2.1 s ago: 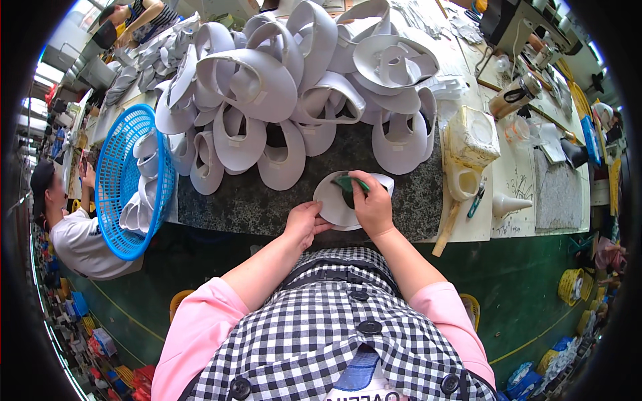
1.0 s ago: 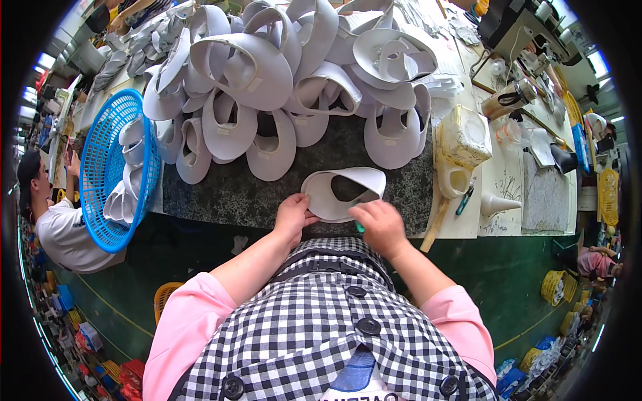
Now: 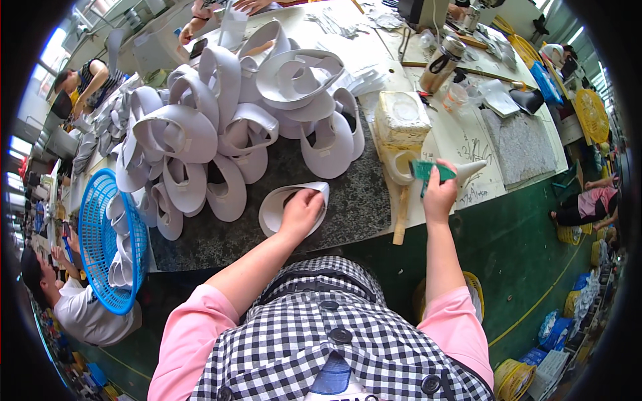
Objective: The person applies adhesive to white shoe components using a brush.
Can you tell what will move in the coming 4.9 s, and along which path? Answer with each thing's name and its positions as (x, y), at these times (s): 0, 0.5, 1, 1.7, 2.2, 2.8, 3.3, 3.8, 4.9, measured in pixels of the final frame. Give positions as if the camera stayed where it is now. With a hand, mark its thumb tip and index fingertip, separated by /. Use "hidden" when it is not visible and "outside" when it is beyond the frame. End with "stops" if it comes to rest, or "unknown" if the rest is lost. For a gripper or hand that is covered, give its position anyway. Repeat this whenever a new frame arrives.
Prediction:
green glue brush: (431, 170) (346, 182) (326, 177) (317, 221) (308, 214) (323, 219) (419, 165) (368, 189) (324, 226)
white shoe upper: (291, 209) (293, 206) (302, 213) (290, 210) (283, 205) (297, 203) (289, 203) (313, 210) (308, 210)
left hand: (322, 197)/(320, 194) (308, 207)/(310, 196) (278, 197)/(293, 189) (264, 195)/(278, 193) (280, 225)/(284, 217) (290, 220)/(297, 216) (273, 212)/(279, 208) (293, 213)/(301, 208) (287, 210)/(303, 210)
right hand: (431, 168)/(433, 163) (349, 180)/(352, 170) (332, 187)/(327, 179) (320, 224)/(316, 218) (311, 219)/(308, 212) (329, 221)/(324, 210) (421, 161)/(424, 154) (375, 180)/(374, 174) (329, 224)/(321, 217)

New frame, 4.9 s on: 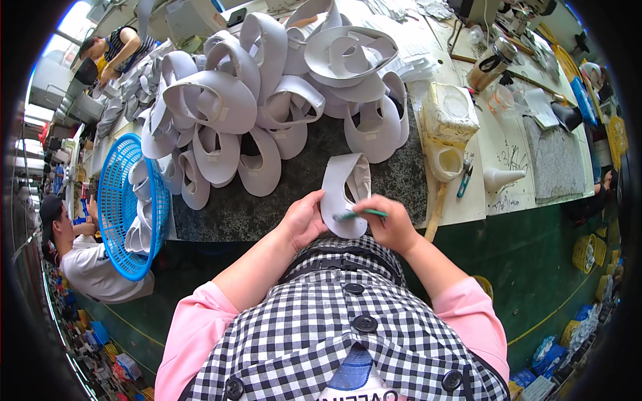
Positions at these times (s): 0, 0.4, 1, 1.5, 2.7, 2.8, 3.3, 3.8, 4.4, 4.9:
green glue brush: (361, 214) (357, 198) (375, 220) (360, 190) (460, 165) (471, 167) (362, 172) (387, 204) (395, 219) (387, 206)
white shoe upper: (345, 193) (342, 196) (342, 194) (336, 174) (345, 185) (346, 185) (349, 188) (363, 175) (357, 184) (353, 185)
left hand: (323, 190)/(340, 192) (328, 220)/(335, 212) (311, 200)/(322, 200) (317, 197)/(320, 185) (315, 176)/(318, 171) (318, 174)/(324, 170) (321, 174)/(338, 173) (347, 191)/(356, 188) (350, 191)/(360, 186) (345, 189)/(353, 183)
right hand: (366, 211)/(360, 204) (361, 201)/(359, 192) (378, 217)/(376, 212) (367, 192)/(366, 183) (464, 163)/(468, 157) (476, 166)/(479, 160) (367, 176)/(366, 165) (392, 204)/(393, 194) (396, 226)/(391, 215) (391, 209)/(392, 201)

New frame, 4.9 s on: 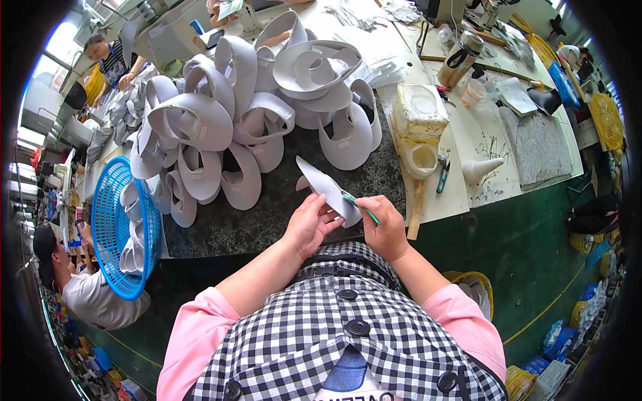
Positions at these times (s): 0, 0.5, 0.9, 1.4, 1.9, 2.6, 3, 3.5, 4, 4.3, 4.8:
green glue brush: (361, 208) (359, 209) (370, 220) (387, 214) (437, 158) (378, 202) (375, 209) (362, 219) (380, 194) (381, 203) (353, 191)
white shoe upper: (329, 191) (329, 194) (334, 185) (335, 181) (338, 186) (332, 185) (326, 187) (326, 191) (321, 194) (317, 196) (275, 216)
left hand: (321, 196)/(330, 190) (330, 197)/(337, 196) (342, 210)/(345, 200) (349, 204)/(349, 194) (337, 193)/(343, 183) (324, 185)/(343, 186) (318, 185)/(336, 184) (311, 184)/(331, 182) (302, 185)/(328, 182) (324, 207)/(325, 184) (256, 229)/(259, 215)
right hand: (366, 210)/(365, 201) (362, 211)/(362, 202) (370, 224)/(368, 212) (396, 212)/(396, 202) (443, 154)/(446, 146) (380, 197)/(373, 188) (380, 212)/(370, 199) (366, 221)/(361, 212) (384, 191)/(385, 182) (381, 200)/(383, 191) (358, 189)/(356, 179)

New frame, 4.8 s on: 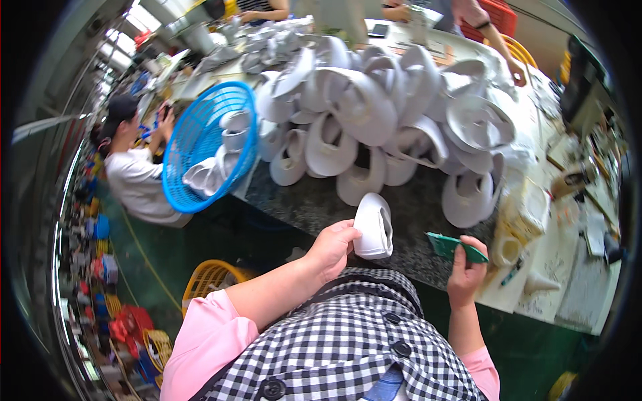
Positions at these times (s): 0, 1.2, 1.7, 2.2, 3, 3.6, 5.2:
green glue brush: (454, 248) (361, 227) (364, 239) (400, 282) (403, 264) (415, 282) (513, 252)
white shoe upper: (372, 227) (209, 167) (198, 165) stops
white shoe upper: (357, 104) (357, 104) (357, 104) (349, 101) (375, 215) (388, 251) (416, 232)
left hand: (358, 231)/(364, 220) (182, 172)/(187, 172) (235, 114)/(242, 110) (345, 109)/(335, 110) (347, 175)/(379, 194) (374, 211)/(387, 217) (413, 213)/(405, 201)
right hand: (459, 248)/(462, 239) (364, 226)/(366, 218) (368, 239)/(372, 233) (403, 284)/(408, 280) (383, 260)/(391, 252) (409, 281)/(415, 273) (517, 252)/(522, 248)

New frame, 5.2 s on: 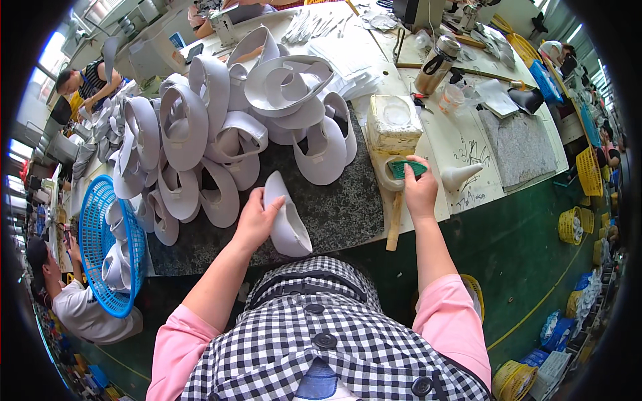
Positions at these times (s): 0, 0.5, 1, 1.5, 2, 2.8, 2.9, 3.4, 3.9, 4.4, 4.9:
green glue brush: (406, 169) (338, 207) (307, 217) (310, 191) (304, 228) (302, 188) (300, 194) (296, 222) (334, 203) (412, 187) (415, 169)
white shoe upper: (286, 216) (290, 213) (288, 214) (285, 189) (275, 242) (276, 217) (278, 219) (280, 223) (262, 205) (287, 216) (287, 220)
left hand: (277, 200)/(267, 193) (279, 197)/(280, 184) (276, 200)/(277, 189) (272, 197)/(272, 184) (272, 269)/(252, 235) (274, 226)/(261, 215) (276, 232)/(264, 224) (279, 239)/(272, 235) (264, 231)/(258, 227) (273, 242)/(259, 225) (267, 221)/(271, 222)
right hand: (410, 167)/(413, 160) (340, 204)/(340, 196) (312, 213)/(309, 204) (316, 188)/(315, 180) (303, 227)/(302, 216) (299, 189)/(297, 180) (301, 191)/(300, 182) (300, 212)/(295, 205) (336, 198)/(334, 191) (416, 184)/(417, 177) (424, 164)/(426, 157)

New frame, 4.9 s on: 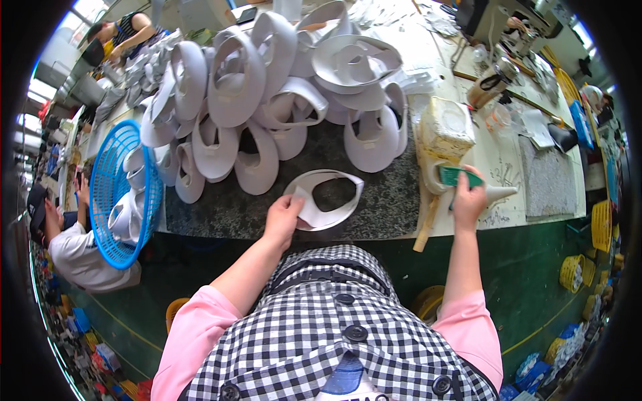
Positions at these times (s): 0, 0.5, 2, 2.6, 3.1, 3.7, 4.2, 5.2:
green glue brush: (458, 177) (329, 190) (420, 188) (458, 177) (385, 181) (397, 175) (365, 170) (335, 231)
white shoe upper: (323, 199) (316, 200) (324, 198) (316, 194) (318, 195) (329, 188) (322, 200) (310, 200)
left hand: (302, 197)/(304, 198) (293, 201)/(301, 201) (283, 198)/(282, 191) (349, 189)/(347, 184) (350, 193)/(352, 186) (339, 189)/(347, 178) (285, 166)/(326, 166) (294, 206)/(308, 203)
right hand: (468, 175)/(470, 169) (334, 187)/(334, 179) (424, 190)/(427, 181) (465, 175)/(467, 170) (391, 176)/(391, 170) (397, 174)/(403, 163) (363, 177)/(359, 168) (342, 231)/(329, 225)

